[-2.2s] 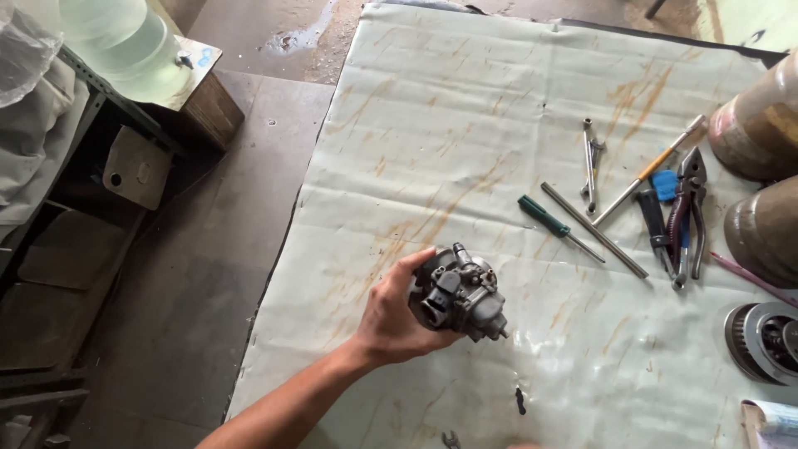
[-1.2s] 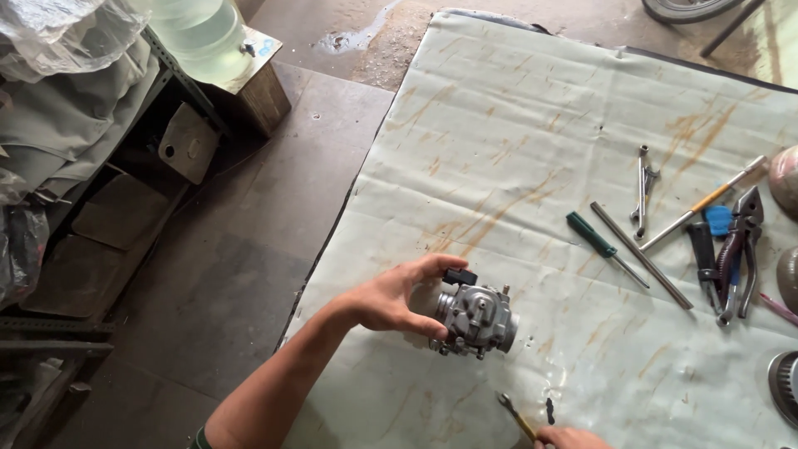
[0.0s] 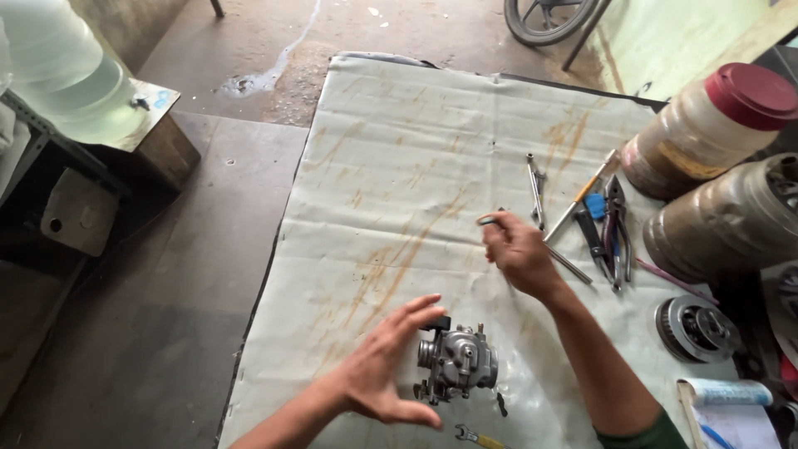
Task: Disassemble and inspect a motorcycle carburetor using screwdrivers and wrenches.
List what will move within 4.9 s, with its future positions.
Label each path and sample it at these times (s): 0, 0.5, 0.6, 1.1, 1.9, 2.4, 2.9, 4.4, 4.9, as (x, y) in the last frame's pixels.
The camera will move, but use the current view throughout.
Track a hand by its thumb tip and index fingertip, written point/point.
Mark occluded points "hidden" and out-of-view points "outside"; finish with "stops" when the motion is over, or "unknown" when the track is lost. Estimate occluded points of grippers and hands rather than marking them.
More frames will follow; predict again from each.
metal carburetor: (458, 362) (459, 348) (463, 342) (463, 320) (461, 323) (460, 312) (451, 311) (450, 316) (452, 334)
green-handled screwdriver: (489, 223) (512, 228) (518, 230) (558, 239) (547, 226) hidden hidden (515, 314) (512, 311)
left hand: (435, 408)/(437, 308) (467, 385)/(442, 314) (471, 377)/(445, 308) (469, 357)/(450, 291) (478, 356)/(447, 290) (479, 343)/(438, 285) (461, 332)/(429, 284) (461, 348)/(434, 280) (463, 378)/(457, 300)
right hand: (488, 230)/(485, 223) (557, 281)/(544, 313) (544, 260)/(532, 290) (558, 240)/(537, 261) (526, 246)/(491, 262) (516, 257)/(500, 267) (501, 252)/(494, 276) (609, 301)/(604, 328) (511, 267)/(513, 312)

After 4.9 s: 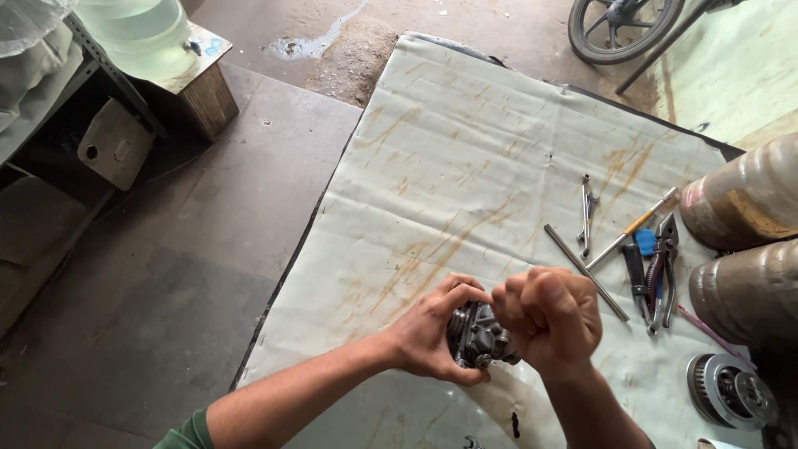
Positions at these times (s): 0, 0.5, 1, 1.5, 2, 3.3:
metal carburetor: (476, 334) (476, 340) (470, 330) (468, 348) (492, 323) (487, 318)
green-handled screwdriver: (557, 326) (554, 322) (552, 318) (524, 322) (573, 303) (606, 313)
black-handled screwdriver: (637, 277) (637, 277) (637, 277) (637, 277) (637, 277) (651, 242)
left hand: (480, 378)/(486, 303) (479, 381)/(485, 306) (488, 369)/(486, 293) (487, 363)/(485, 297) (492, 363)/(492, 289) (487, 357)/(486, 283)
right hand: (563, 281)/(552, 325) (555, 283)/(546, 330) (536, 297)/(524, 326) (504, 314)/(504, 334) (677, 286)/(651, 307) (682, 231)/(668, 215)

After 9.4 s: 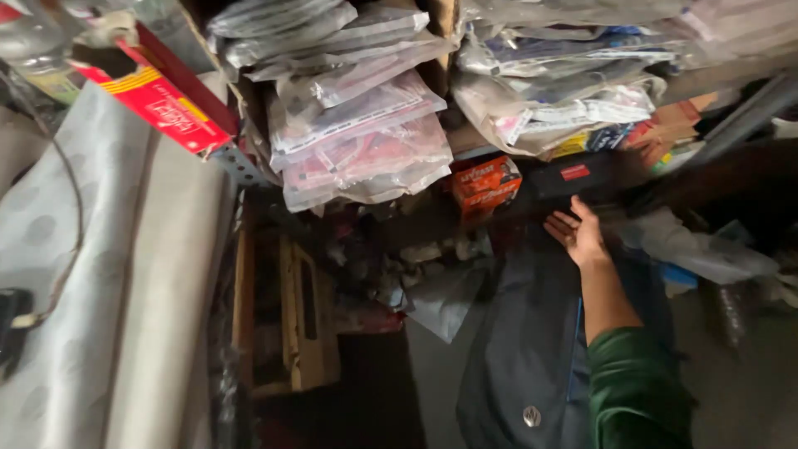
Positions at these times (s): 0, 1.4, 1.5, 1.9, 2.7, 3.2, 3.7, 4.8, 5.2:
black tool case with red label: (576, 177) (589, 165) (580, 164) (595, 180) (393, 350) outside outside outside outside
right hand: (577, 198)/(570, 205) (536, 187)/(557, 154) (532, 187)/(549, 172) (549, 172)/(573, 159) (240, 290)/(222, 219) outside outside outside outside

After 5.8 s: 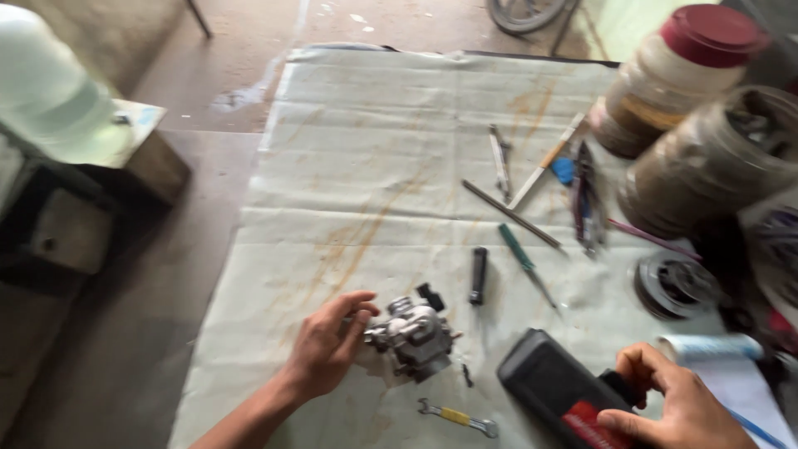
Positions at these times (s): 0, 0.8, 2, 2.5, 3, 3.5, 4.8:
metal carburetor: (411, 337) (423, 333) (420, 329) (420, 326) (423, 318) (436, 351) (436, 351)
black tool case with red label: (574, 397) (558, 432) (569, 431) (576, 407) (584, 381) (588, 385) (701, 409)
screwdriver bit with green band: hidden outside (586, 441) hidden hidden hidden (425, 394)
left hand: (365, 313)/(370, 296) (360, 318)/(364, 300) (359, 308)/(363, 293) (365, 306)/(369, 290) (368, 307)/(371, 289) (388, 316)/(396, 298) (415, 405)/(405, 397)
right hand: (608, 428)/(619, 383) outside outside unknown

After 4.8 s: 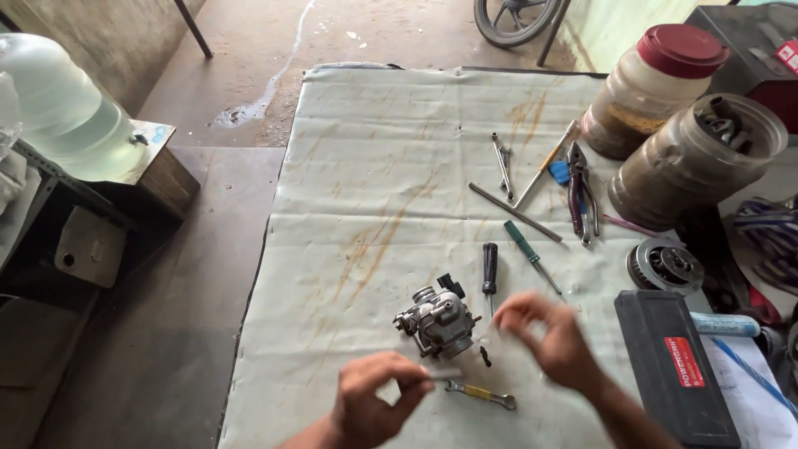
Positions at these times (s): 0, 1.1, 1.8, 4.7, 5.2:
screwdriver bit with green band: (439, 373) (386, 291) (377, 294) (500, 265) (516, 303)
T-handle socket wrench with yellow sleeve: (545, 166) (574, 202) (574, 226) (650, 232) (570, 201)
left hand: (430, 383)/(421, 375) (376, 305)/(376, 293) (377, 297)/(380, 293) (487, 277)/(483, 279) (498, 325)/(491, 318)
right hand: (506, 325)/(503, 321) (546, 240)/(545, 226) (575, 293)/(574, 283) (735, 183)/(711, 197) (622, 68)/(568, 87)

